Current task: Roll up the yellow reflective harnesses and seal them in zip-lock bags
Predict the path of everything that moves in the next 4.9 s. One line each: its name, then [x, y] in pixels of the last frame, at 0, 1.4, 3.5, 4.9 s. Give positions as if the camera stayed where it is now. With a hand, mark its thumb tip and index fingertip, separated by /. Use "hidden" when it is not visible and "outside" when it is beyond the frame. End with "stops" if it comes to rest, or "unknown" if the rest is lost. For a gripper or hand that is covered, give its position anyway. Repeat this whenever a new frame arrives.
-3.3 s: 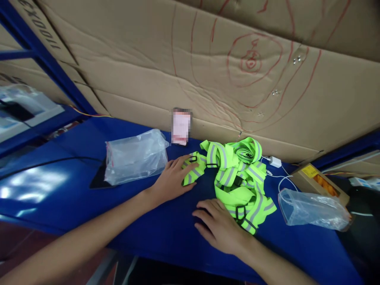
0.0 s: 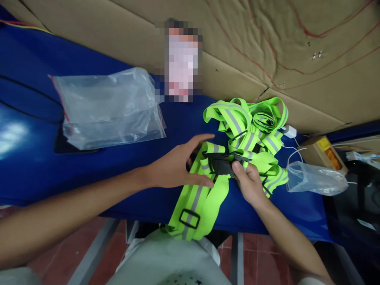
yellow reflective harness: [205, 190] [203, 192] [230, 186] [204, 181]
left hand: [213, 183]/[216, 142] [208, 178]/[214, 168] [194, 171]/[218, 162] [207, 163]/[241, 153]
right hand: [231, 163]/[228, 174] [227, 176]/[217, 163] [307, 206]/[318, 196] [237, 174]/[222, 159]

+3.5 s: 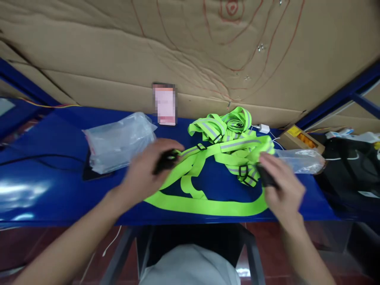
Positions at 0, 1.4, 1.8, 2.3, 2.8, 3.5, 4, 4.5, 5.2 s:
yellow reflective harness: [205, 170] [189, 175] [191, 175] [188, 172] [194, 151] [198, 146] [201, 143] [213, 143] [207, 147]
left hand: [180, 167]/[192, 155] [191, 162]/[207, 146] [192, 161]/[205, 144] [192, 164]/[208, 149] [209, 158]/[214, 111] [200, 145]/[207, 139] [201, 157]/[210, 162] unknown
right hand: [267, 174]/[261, 160] [217, 167]/[201, 156] [219, 165]/[203, 155] [211, 169]/[199, 149] [224, 130]/[226, 103] [242, 147]/[209, 118] [250, 122]/[239, 139] [233, 106]/[214, 110] [213, 122]/[215, 100]

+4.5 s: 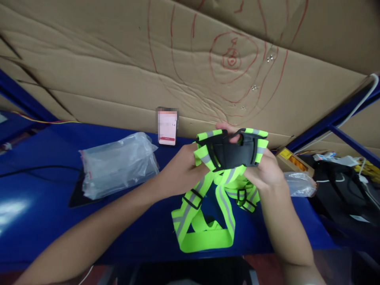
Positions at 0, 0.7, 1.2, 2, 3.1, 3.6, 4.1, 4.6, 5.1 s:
yellow reflective harness: [218, 176] [212, 178] [218, 182] [216, 167] [210, 164] [208, 171] [210, 169] [209, 166] [209, 160]
right hand: [237, 144]/[219, 144] [219, 156]/[220, 135] [251, 171]/[248, 157] [226, 167]/[221, 152] [216, 157]/[213, 145] [219, 170]/[208, 148] [225, 186]/[212, 142] [215, 144]/[209, 135] [210, 151]/[208, 136]

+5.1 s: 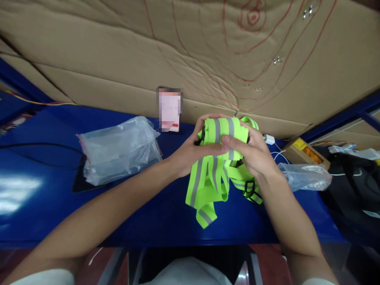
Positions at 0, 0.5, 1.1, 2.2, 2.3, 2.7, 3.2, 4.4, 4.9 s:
yellow reflective harness: [218, 149] [225, 141] [217, 148] [207, 126] [208, 125] [218, 137] [201, 167] [191, 172] [192, 173]
clear zip-lock bag: [306, 177] [306, 177] [306, 177] [306, 177] [306, 177] [306, 177] [306, 177] [309, 171] [215, 148]
left hand: [231, 149]/[224, 119] [236, 154]/[228, 133] [231, 158]/[229, 149] [216, 134]/[211, 109] [219, 137]/[215, 110] [228, 163]/[231, 129] [208, 179]/[205, 159] [193, 177]/[194, 165] [194, 183]/[196, 163]
right hand: [221, 138]/[218, 120] [224, 139]/[229, 110] [226, 148]/[212, 143] [217, 149]/[208, 145] [218, 149]/[209, 144] [216, 153]/[219, 115] [211, 178]/[204, 156] [309, 179]/[311, 174] [219, 168]/[210, 159]

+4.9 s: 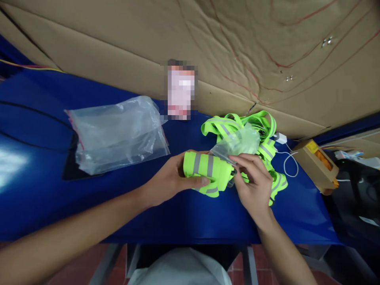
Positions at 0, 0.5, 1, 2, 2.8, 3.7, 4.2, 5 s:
yellow reflective harness: [207, 171] [200, 166] [195, 156] [203, 168] [197, 156] [198, 154] [209, 164] [221, 154]
clear zip-lock bag: [237, 145] [236, 143] [237, 144] [235, 155] [225, 134] [228, 150] [240, 156] [223, 148]
left hand: [211, 183]/[209, 158] [211, 174]/[201, 158] [205, 160]/[196, 149] [207, 176]/[204, 157] [207, 165]/[188, 154] [203, 162]/[187, 151] [202, 165]/[197, 156] [207, 182]/[208, 181]
right hand: [236, 167]/[229, 157] [224, 172]/[220, 161] [217, 172]/[216, 166] [221, 172]/[222, 171] [211, 175]/[215, 180] [202, 181]/[205, 190] [209, 185]/[203, 167] [220, 174]/[211, 180]

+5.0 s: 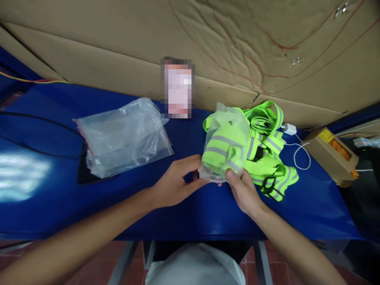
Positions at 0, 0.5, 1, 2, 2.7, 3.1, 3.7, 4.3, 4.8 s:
yellow reflective harness: [224, 150] [223, 163] [203, 189] [204, 195] [204, 205] [203, 211] [209, 210] [218, 216] [216, 208]
clear zip-lock bag: [226, 145] [224, 171] [205, 178] [206, 185] [206, 197] [205, 203] [210, 207] [220, 213] [217, 204]
left hand: [211, 180]/[213, 179] [203, 193]/[207, 159] [214, 175]/[214, 167] [201, 154]/[212, 155] [211, 165]/[221, 165] [214, 169]/[223, 168] [216, 164]/[216, 170] [231, 174]/[224, 174] [223, 199]/[221, 162]
right hand: [224, 172]/[216, 177] [231, 174]/[230, 186] [233, 168]/[231, 159] [231, 164]/[229, 165] [226, 173]/[229, 175] [225, 176]/[228, 180] [225, 172]/[225, 178] [236, 181]/[233, 181] [232, 176]/[228, 178]

